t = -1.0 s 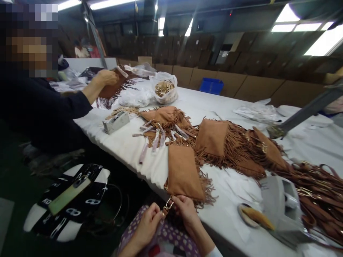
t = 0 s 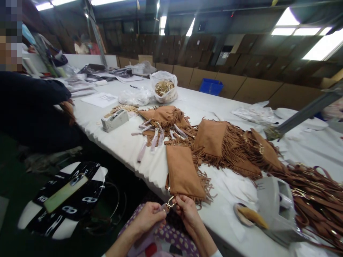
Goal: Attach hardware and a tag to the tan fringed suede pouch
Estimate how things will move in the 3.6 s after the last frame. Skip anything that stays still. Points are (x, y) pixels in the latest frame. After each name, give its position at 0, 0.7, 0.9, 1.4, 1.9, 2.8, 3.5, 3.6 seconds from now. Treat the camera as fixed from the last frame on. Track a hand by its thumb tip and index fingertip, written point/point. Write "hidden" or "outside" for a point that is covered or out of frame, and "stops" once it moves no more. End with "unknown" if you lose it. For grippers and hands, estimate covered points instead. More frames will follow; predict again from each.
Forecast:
plastic-sleeved wrist strap with gold clasp: (161, 211) (157, 223) (158, 220) (156, 222) (159, 218) (155, 209) (148, 213) (150, 214)
left hand: (165, 215)/(165, 218) (171, 206)/(167, 212) (169, 204)/(167, 210) (169, 209)/(167, 210) (170, 199)/(168, 204) (161, 182)/(164, 190) (160, 194)/(160, 200) (160, 195)/(160, 200)
right hand: (175, 195)/(174, 201) (167, 197)/(168, 208) (173, 198)/(176, 211) (171, 197)/(171, 211) (179, 195)/(176, 202) (162, 190)/(160, 200) (159, 190)/(159, 199) (159, 190)/(161, 198)

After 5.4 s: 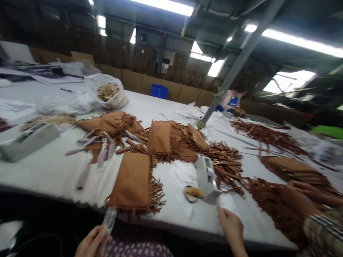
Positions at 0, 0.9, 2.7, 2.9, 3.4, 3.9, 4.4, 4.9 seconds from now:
right hand: (219, 205)/(218, 212) (104, 214)/(108, 223) (105, 220)/(113, 226) (107, 220)/(111, 228) (122, 213)/(122, 210) (102, 219)/(107, 216) (102, 218)/(105, 212) (112, 200)/(101, 208)

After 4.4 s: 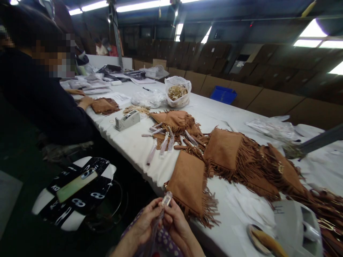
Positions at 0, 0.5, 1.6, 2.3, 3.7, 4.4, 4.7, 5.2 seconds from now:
tan fringed suede pouch: (189, 183) (189, 183) (190, 177) (190, 177) (188, 175) (192, 183) (194, 184) (191, 181)
plastic-sleeved wrist strap with gold clasp: (160, 216) (159, 220) (165, 217) (159, 216) (183, 227) stops
left hand: (164, 205)/(164, 199) (163, 214)/(164, 195) (172, 223)/(173, 218) (154, 218)/(153, 221) (170, 207)/(166, 207) (177, 224)/(175, 220) (188, 223)/(197, 222) (192, 217)/(194, 213)
right hand: (165, 203)/(164, 199) (173, 193)/(162, 193) (196, 194)/(189, 178) (194, 198)/(188, 184) (200, 205)/(194, 189) (182, 222)/(178, 228) (191, 224)/(190, 238) (260, 253)/(255, 243)

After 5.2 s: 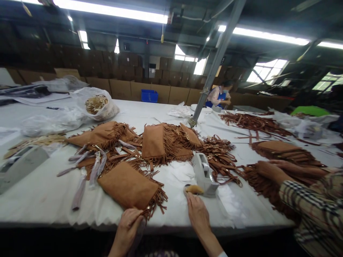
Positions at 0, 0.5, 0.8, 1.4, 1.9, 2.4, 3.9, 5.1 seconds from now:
small white paper piece: hidden hidden (195, 202) (175, 204) (163, 204) (155, 199) (151, 193) (149, 192)
left hand: (141, 218)/(143, 213) (142, 211)/(143, 207) (141, 210)/(142, 208) (141, 209)/(143, 213) (140, 209)/(142, 216) (141, 208)/(143, 214) (140, 210)/(142, 216) (141, 209)/(146, 204)
right hand: (188, 199)/(186, 194) (187, 202)/(189, 199) (192, 205)/(189, 208) (167, 201)/(164, 200) (156, 199)/(154, 207) (153, 194)/(151, 198) (150, 186)/(151, 190) (146, 187)/(145, 198)

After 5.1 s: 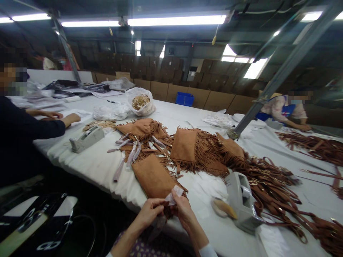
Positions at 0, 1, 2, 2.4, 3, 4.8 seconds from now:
small white paper piece: (174, 195) (170, 193) (168, 190) (168, 192) (169, 195) hidden
left hand: (165, 207)/(170, 205) (164, 208)/(170, 205) (163, 207)/(168, 206) (162, 208)/(169, 204) (163, 206)/(164, 199) unknown
right hand: (172, 189)/(170, 198) (172, 202)/(171, 205) (170, 204)/(168, 207) (170, 201)/(170, 205) (166, 207)/(164, 213) unknown

